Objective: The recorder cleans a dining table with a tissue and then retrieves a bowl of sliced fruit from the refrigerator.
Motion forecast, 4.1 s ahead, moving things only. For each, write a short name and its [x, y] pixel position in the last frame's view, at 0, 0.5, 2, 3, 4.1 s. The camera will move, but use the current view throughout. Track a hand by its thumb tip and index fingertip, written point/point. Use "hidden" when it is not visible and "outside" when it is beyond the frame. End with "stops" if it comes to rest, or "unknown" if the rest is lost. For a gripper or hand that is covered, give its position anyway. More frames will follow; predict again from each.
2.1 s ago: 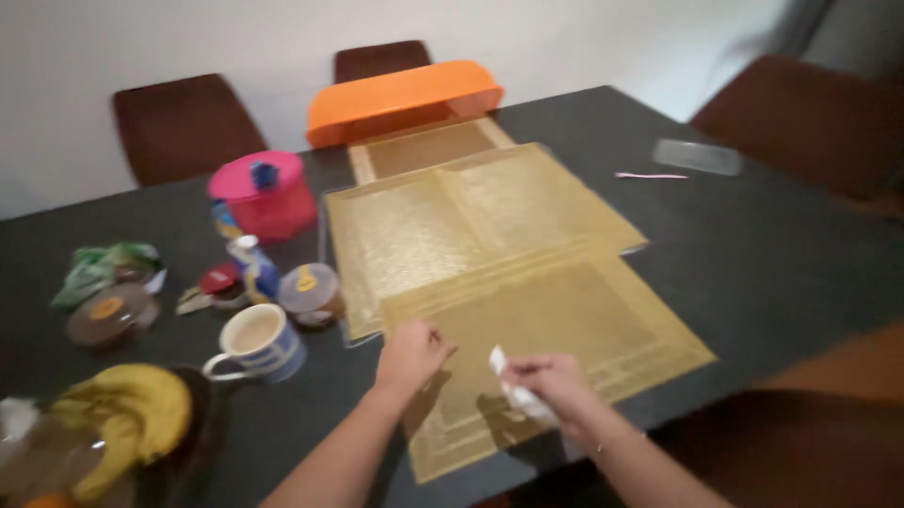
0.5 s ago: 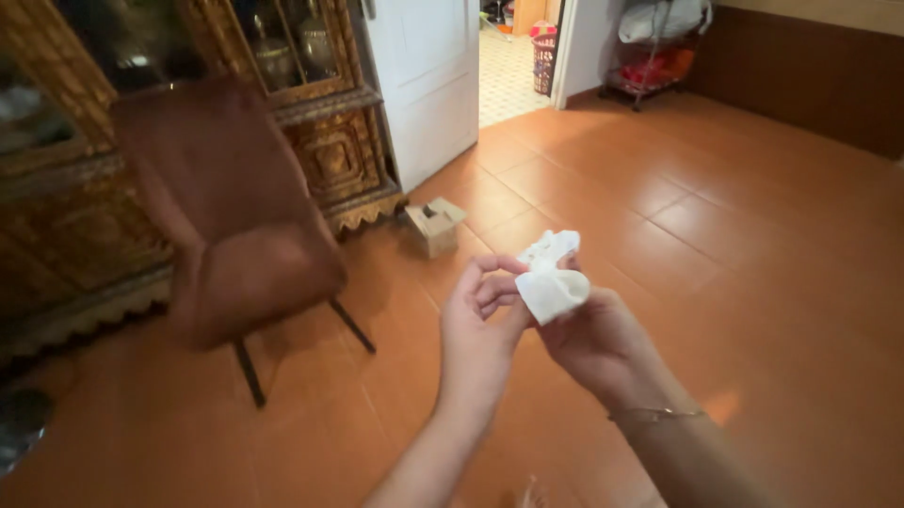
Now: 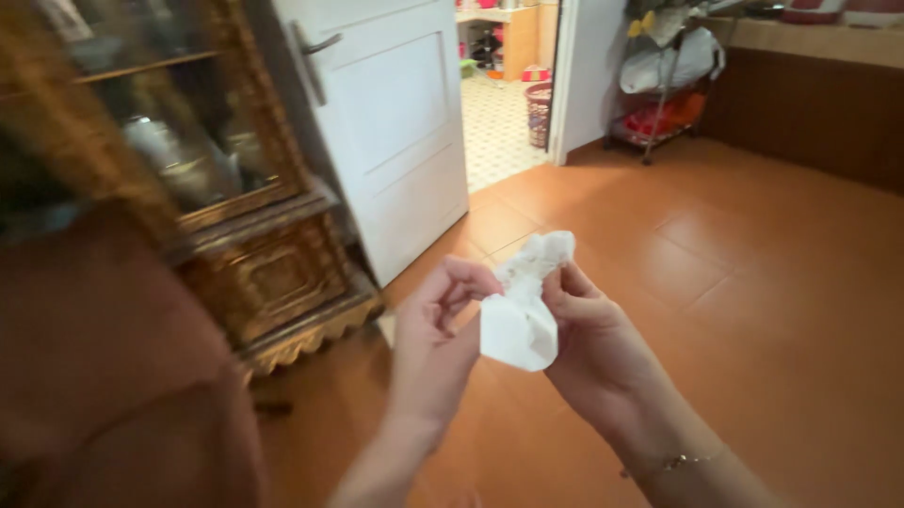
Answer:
crumpled white tissue: [523, 303] [542, 78] [497, 11] [442, 6] [437, 10]
left hand: [506, 306]/[493, 292] [542, 78]/[540, 68] [497, 9]/[494, 15] [440, 3]/[440, 7] [435, 15]/[437, 17]
right hand: [550, 279]/[535, 248] [559, 66]/[553, 64] [500, 8]/[497, 11] [445, 3]/[442, 6] [438, 7]/[439, 10]

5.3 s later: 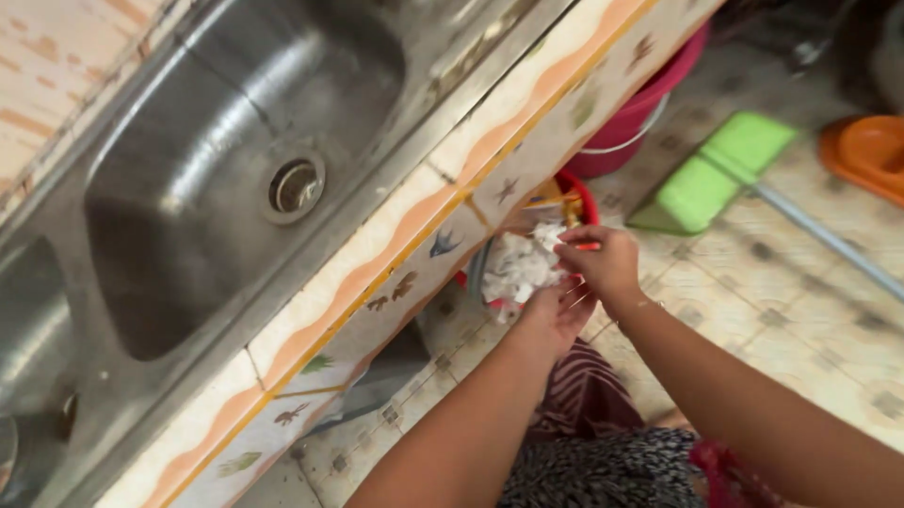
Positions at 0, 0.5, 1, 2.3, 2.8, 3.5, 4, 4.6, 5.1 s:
left hand: [562, 283]/[578, 279] [539, 270]/[557, 269] [620, 264]/[646, 270] unknown
right hand: [557, 250]/[561, 238] [563, 246]/[554, 235] [646, 262]/[630, 249] unknown

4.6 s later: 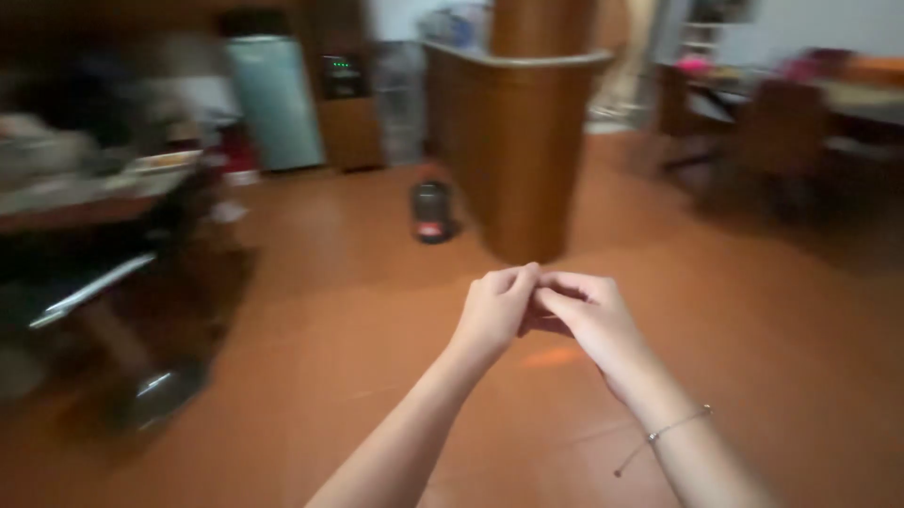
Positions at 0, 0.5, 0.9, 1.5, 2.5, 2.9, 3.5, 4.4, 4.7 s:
small red rubber band: hidden hidden hidden hidden hidden hidden hidden [805, 80] [773, 97]
left hand: [530, 268]/[538, 293] [670, 148]/[667, 167] [691, 112]/[693, 126] [815, 91]/[816, 102] outside outside outside [801, 80]/[798, 84] [774, 99]/[768, 104]
right hand: [538, 287]/[517, 292] [675, 155]/[661, 161] [691, 117]/[686, 120] [814, 96]/[811, 99] outside outside outside [814, 74]/[807, 78] [782, 95]/[773, 99]

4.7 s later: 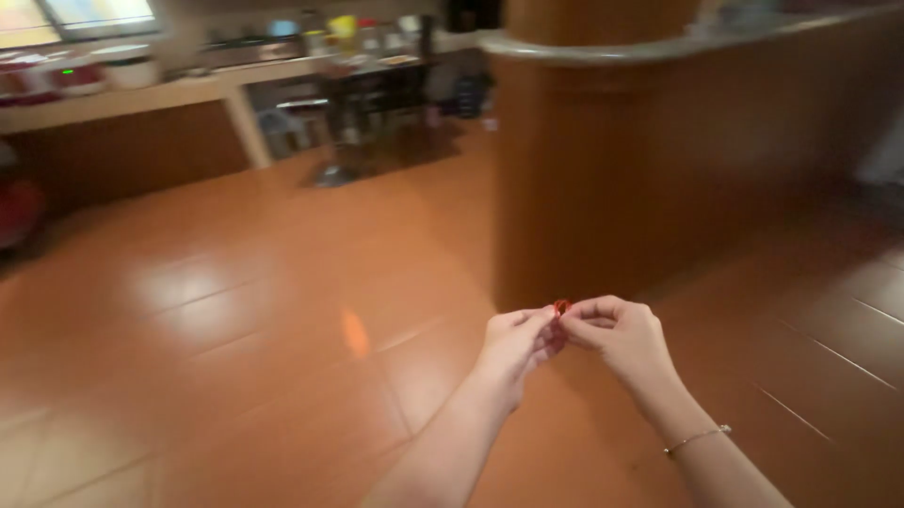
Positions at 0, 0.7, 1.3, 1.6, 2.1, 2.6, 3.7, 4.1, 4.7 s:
small red rubber band: [561, 308] [317, 172] [244, 100] [233, 81] [226, 62] [211, 47] [176, 42] [174, 55] [177, 80]
left hand: [550, 310]/[558, 316] [319, 180]/[322, 184] [244, 106]/[251, 110] [230, 86]/[234, 88] [221, 68]/[223, 69] [211, 51]/[214, 53] [175, 45]/[177, 46] [172, 56]/[172, 58] [177, 85]/[177, 85]
right hand: [569, 318]/[570, 317] [325, 181]/[328, 185] [256, 103]/[262, 102] [246, 84]/[249, 84] [236, 63]/[239, 63] [219, 48]/[221, 47] [182, 46]/[182, 49] [180, 59]/[181, 62] [180, 80]/[181, 81]

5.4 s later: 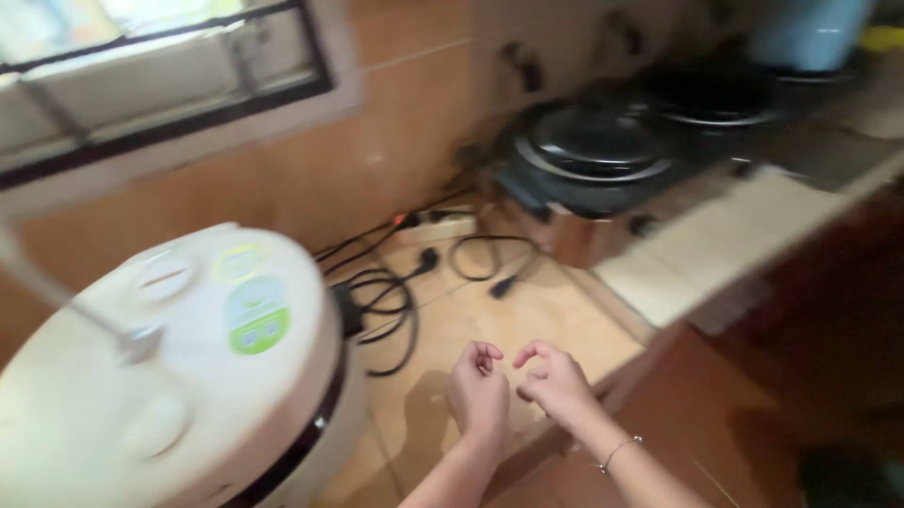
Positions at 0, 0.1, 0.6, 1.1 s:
left hand: [495, 373]/[498, 360] [554, 379]/[560, 367] outside unknown
right hand: [527, 391]/[520, 370] [581, 419]/[567, 395] outside unknown

